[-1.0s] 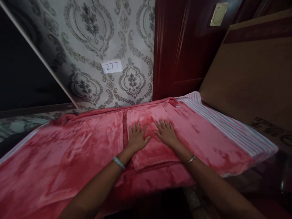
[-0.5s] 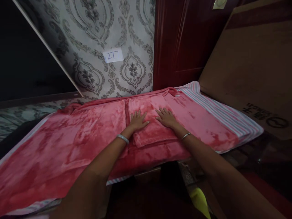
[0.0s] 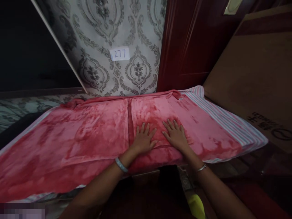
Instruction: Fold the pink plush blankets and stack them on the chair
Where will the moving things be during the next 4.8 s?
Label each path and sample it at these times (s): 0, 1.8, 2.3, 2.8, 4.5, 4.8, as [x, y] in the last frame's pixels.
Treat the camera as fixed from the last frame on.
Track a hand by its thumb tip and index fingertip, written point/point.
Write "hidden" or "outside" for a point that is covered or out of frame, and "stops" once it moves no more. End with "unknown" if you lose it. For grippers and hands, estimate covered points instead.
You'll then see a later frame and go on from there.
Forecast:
small pink plush blanket: [130, 125] [130, 126] [126, 128] [152, 118] [124, 134] [123, 135]
left hand: [156, 142]/[156, 129] [72, 149]/[71, 150] [85, 120]/[84, 119] [177, 126]/[178, 125] [87, 128]/[87, 126] [90, 144]/[91, 140]
right hand: [163, 132]/[163, 123] [119, 151]/[117, 137] [119, 120]/[119, 115] unknown

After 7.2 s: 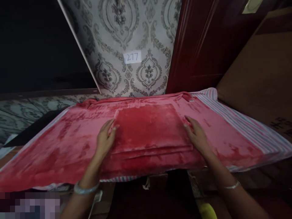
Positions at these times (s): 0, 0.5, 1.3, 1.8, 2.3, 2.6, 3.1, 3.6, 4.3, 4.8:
small pink plush blanket: [150, 127] [150, 127] [150, 127] [150, 127] [150, 127] [150, 127] [150, 127] [150, 127] [149, 129] [150, 115]
left hand: [117, 128]/[117, 121] [133, 109]/[130, 107] [128, 111]/[128, 111] [142, 120]/[139, 110] [147, 135]/[146, 124] [147, 142]/[147, 129] [149, 153]/[149, 139] [132, 153]/[132, 139] [118, 156]/[120, 142] [87, 107]/[85, 94]
right hand: [183, 124]/[181, 117] [156, 106]/[157, 105] [158, 109]/[158, 109] [154, 120]/[153, 111] [153, 130]/[152, 120] [154, 139]/[152, 128] [154, 148]/[152, 136] [175, 145]/[173, 134] [188, 148]/[181, 133] [212, 103]/[209, 91]

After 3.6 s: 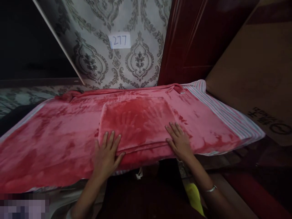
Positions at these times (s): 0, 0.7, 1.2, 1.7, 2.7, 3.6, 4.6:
small pink plush blanket: [138, 123] [140, 123] [137, 110] [142, 128] stops
left hand: [122, 148]/[122, 134] [107, 153]/[109, 138] [55, 100]/[51, 82] [103, 99]/[103, 96] [130, 108]/[125, 105] [118, 106]/[116, 105] [141, 142]/[140, 128]
right hand: [166, 137]/[164, 126] [177, 139]/[171, 125] [205, 94]/[203, 82] [166, 96]/[165, 95] [148, 107]/[148, 104] [157, 105]/[156, 102] [149, 136]/[147, 126]

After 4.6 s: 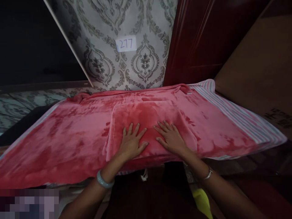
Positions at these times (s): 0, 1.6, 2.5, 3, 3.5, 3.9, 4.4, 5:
left hand: [147, 142]/[146, 129] [114, 132]/[110, 125] unknown
right hand: [155, 137]/[153, 127] [183, 128]/[185, 119] [174, 102]/[171, 108] [171, 102]/[171, 104] [172, 101]/[173, 101] [171, 103]/[171, 105] [156, 99]/[155, 95] [149, 109]/[148, 106]

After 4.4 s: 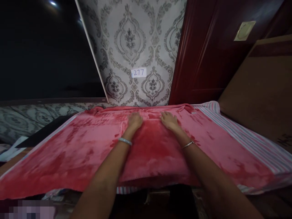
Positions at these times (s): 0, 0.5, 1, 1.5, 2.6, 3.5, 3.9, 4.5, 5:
small pink plush blanket: [153, 145] [153, 145] [153, 145] [153, 145] [153, 145] [152, 135] stops
left hand: [140, 117]/[138, 115] [151, 125]/[148, 123] [146, 125]/[141, 123] [133, 130]/[131, 124] unknown
right hand: [162, 117]/[161, 113] [155, 125]/[154, 123] [155, 125]/[154, 121] [169, 130]/[169, 124] [181, 130]/[179, 123] [151, 140]/[150, 132] [165, 138]/[164, 131] [184, 139]/[186, 134] unknown

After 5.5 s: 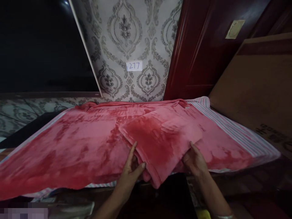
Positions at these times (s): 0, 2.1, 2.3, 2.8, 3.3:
small pink plush blanket: [160, 140] [213, 124] outside hidden hidden
right hand: [187, 141]/[183, 138] outside/[285, 143] unknown

